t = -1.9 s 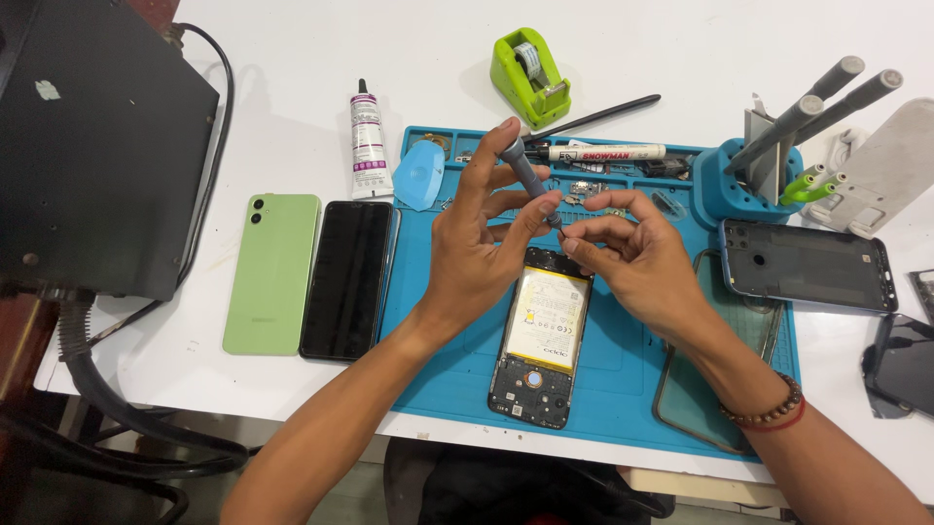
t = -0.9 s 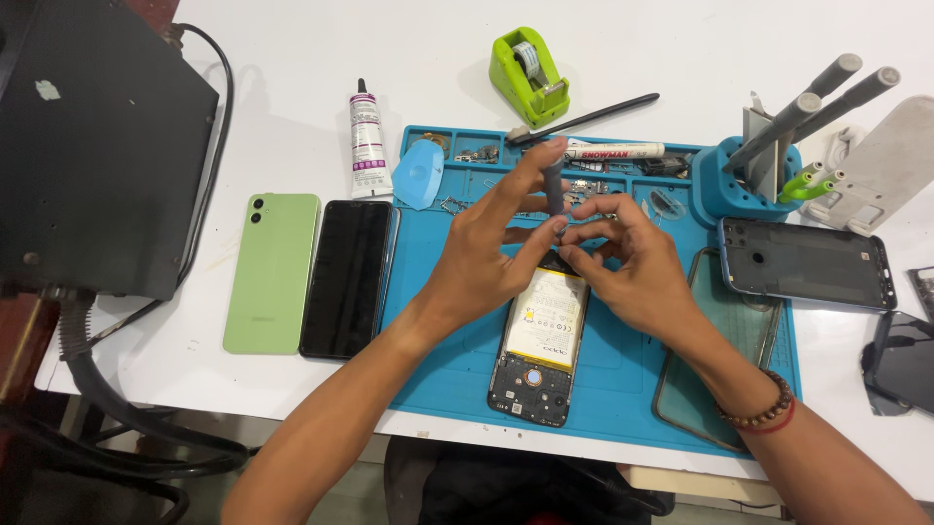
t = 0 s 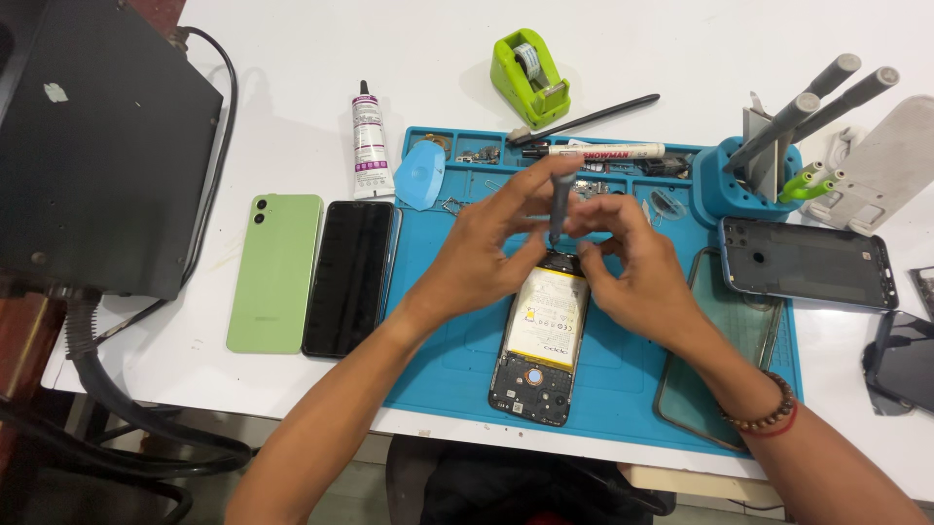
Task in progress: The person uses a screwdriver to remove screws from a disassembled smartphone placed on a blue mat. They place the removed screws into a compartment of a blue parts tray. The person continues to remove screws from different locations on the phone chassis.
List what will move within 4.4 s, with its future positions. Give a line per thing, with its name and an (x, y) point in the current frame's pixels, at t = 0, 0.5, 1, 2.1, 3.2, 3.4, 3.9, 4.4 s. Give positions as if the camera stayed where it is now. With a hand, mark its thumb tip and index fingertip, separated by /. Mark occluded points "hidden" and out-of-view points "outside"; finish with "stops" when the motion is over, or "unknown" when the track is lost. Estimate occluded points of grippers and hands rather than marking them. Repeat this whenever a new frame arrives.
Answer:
blue-grey precision screwdriver: (559, 209) (564, 208) (569, 206) (540, 227) (551, 267) (554, 273) (535, 267) (547, 177)
disassembled smartphone with exposed battery: (543, 337) (543, 337) (543, 337) (541, 338) (529, 321) (523, 319) (514, 298) (512, 297)
left hand: (560, 235)/(583, 153) (553, 226)/(583, 152) (557, 240)/(584, 166) (570, 284)/(517, 249) (536, 357)/(521, 277) (517, 365)/(523, 277) (500, 338)/(511, 273) (552, 201)/(576, 191)
right hand: (582, 247)/(580, 209) (607, 264)/(609, 188) (616, 226)/(621, 187) (625, 216)/(626, 201) (591, 241)/(600, 235) (590, 235)/(603, 229) (603, 241)/(609, 227) (589, 259)/(589, 235)

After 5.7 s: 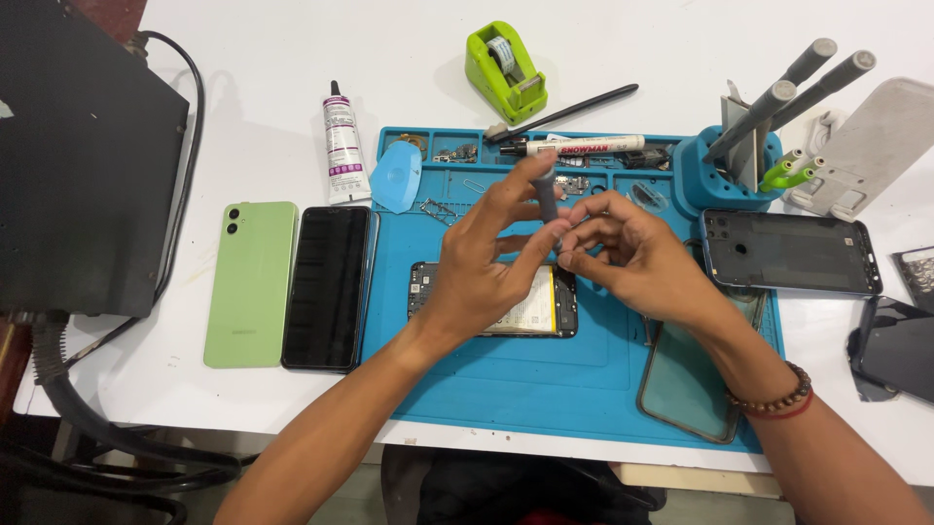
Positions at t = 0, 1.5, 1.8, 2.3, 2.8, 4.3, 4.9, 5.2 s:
blue-grey precision screwdriver: (547, 203) (566, 239) (571, 249) (569, 246) (564, 251) (548, 224) (509, 189) (512, 190)
left hand: (564, 237)/(550, 157) (569, 275)/(581, 194) (566, 281)/(591, 210) (569, 281)/(587, 212) (565, 281)/(584, 204) (564, 262)/(548, 173) (533, 217)/(464, 132) (539, 222)/(474, 137)
right hand: (566, 260)/(567, 223) (583, 284)/(568, 243) (588, 284)/(570, 240) (591, 283)/(566, 216) (616, 241)/(595, 201) (590, 244)/(606, 233) (578, 256)/(572, 221) (577, 258)/(571, 213)

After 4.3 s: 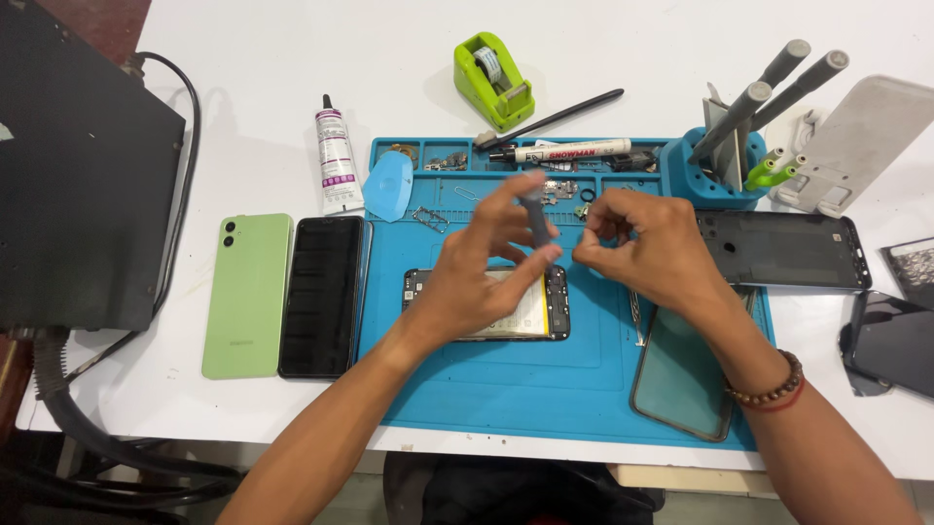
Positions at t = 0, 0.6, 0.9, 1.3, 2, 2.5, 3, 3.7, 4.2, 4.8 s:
blue-grey precision screwdriver: (537, 223) (498, 191) (501, 192) (501, 194) (515, 201) (555, 230) (556, 236) (558, 245) (509, 195) (506, 192)
left hand: (554, 260)/(534, 173) (523, 217)/(452, 136) (528, 221)/(462, 140) (529, 221)/(457, 139) (543, 234)/(487, 147) (566, 269)/(559, 187) (564, 274)/(563, 196) (563, 278)/(568, 207) (532, 224)/(475, 138) (531, 221)/(469, 138)
right hand: (581, 243)/(597, 231) (569, 254)/(562, 220) (568, 256)/(561, 212) (567, 254)/(567, 211) (569, 260)/(569, 215) (588, 274)/(569, 220) (589, 280)/(567, 214) (612, 288)/(565, 213) (574, 257)/(565, 225) (565, 261)/(568, 233)

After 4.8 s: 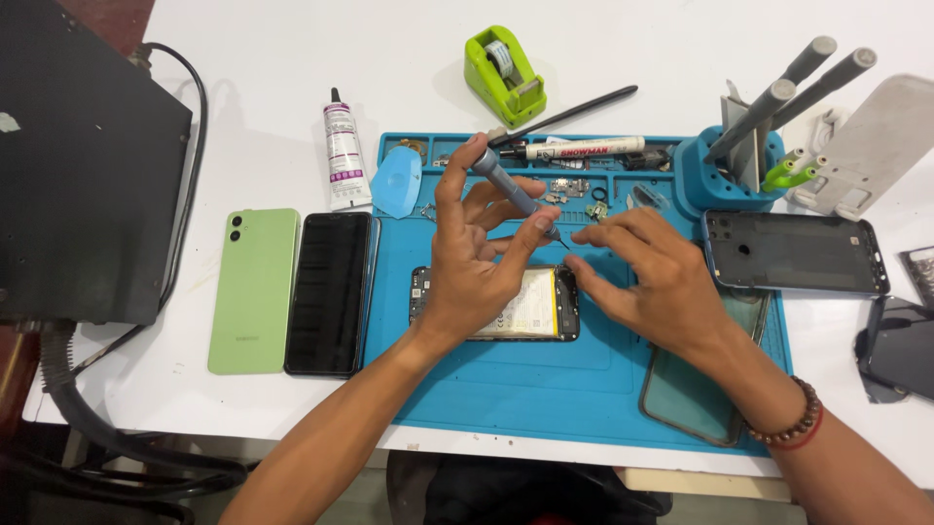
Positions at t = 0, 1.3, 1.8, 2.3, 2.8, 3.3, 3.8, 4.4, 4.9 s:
blue-grey precision screwdriver: (518, 195) (562, 231) (568, 236) (569, 237) (569, 236) (538, 206) (528, 200) (534, 201) (463, 155)
left hand: (543, 226)/(480, 140) (572, 272)/(567, 186) (573, 277)/(573, 193) (575, 279)/(580, 194) (570, 277)/(578, 194) (553, 243)/(509, 147) (549, 234)/(494, 139) (558, 243)/(510, 152) (493, 183)/(410, 117)
right hand: (577, 266)/(580, 238) (602, 304)/(575, 282) (604, 310)/(579, 290) (605, 308)/(580, 286) (608, 295)/(581, 278) (583, 283)/(585, 267) (578, 274)/(576, 254) (578, 276)/(578, 255) (572, 286)/(571, 242)

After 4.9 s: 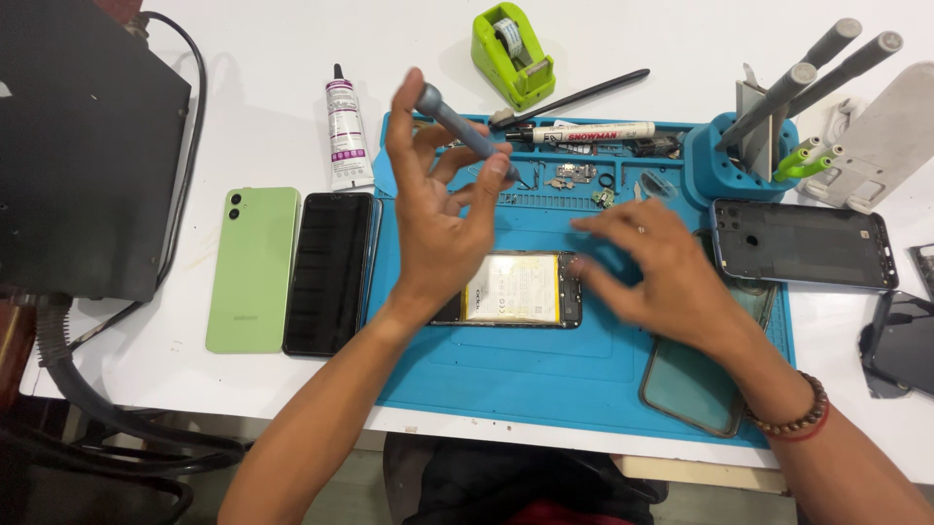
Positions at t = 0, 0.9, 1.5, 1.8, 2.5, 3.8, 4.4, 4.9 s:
blue-grey precision screwdriver: (467, 134) (472, 129) (477, 139) (500, 155) (508, 163) (521, 175) (532, 183) (519, 207)
left hand: (498, 164)/(413, 92) (495, 161)/(449, 75) (504, 169)/(431, 80) (528, 186)/(456, 100) (531, 196)/(465, 109) (547, 212)/(470, 113) (556, 223)/(493, 131) (552, 229)/(551, 180)
right hand: (575, 272)/(575, 228) (566, 273)/(557, 254) (573, 252)/(575, 217) (564, 244)/(574, 217) (586, 236)/(591, 220) (621, 230)/(625, 228) (606, 246)/(616, 213) (597, 242)/(621, 216)

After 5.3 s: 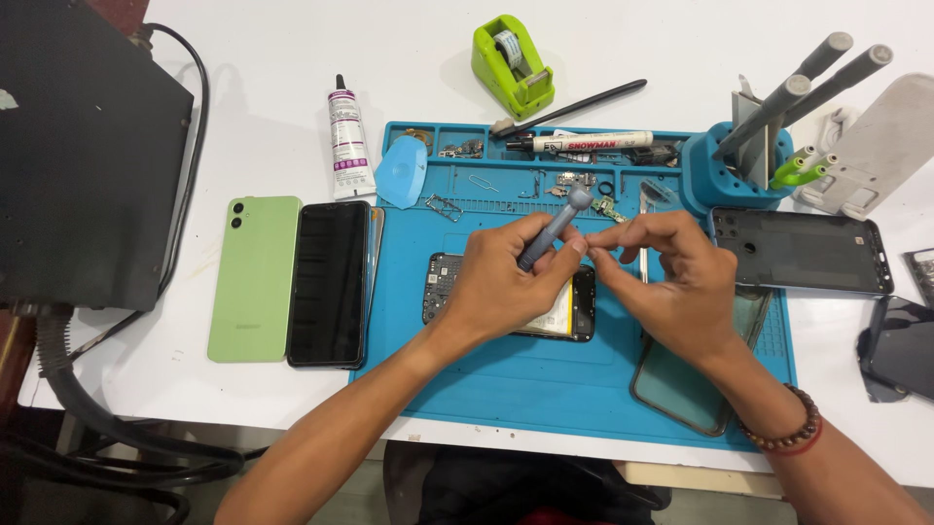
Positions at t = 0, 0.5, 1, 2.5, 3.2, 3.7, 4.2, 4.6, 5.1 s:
blue-grey precision screwdriver: (549, 233) (560, 239) (569, 240) (531, 192) (539, 198) (542, 202) (534, 192) (536, 193) (537, 203)
left hand: (582, 245)/(557, 266) (579, 253)/(562, 264) (580, 264)/(562, 272) (555, 221)/(487, 135) (561, 235)/(509, 153) (570, 237)/(507, 158) (558, 224)/(488, 144) (564, 226)/(492, 160) (564, 235)/(495, 168)
right hand: (599, 255)/(624, 234) (594, 257)/(598, 246) (588, 264)/(596, 259) (605, 252)/(593, 245) (596, 260)/(582, 254) (600, 253)/(585, 249) (601, 248)/(589, 237) (604, 249)/(590, 235) (604, 252)/(596, 241)

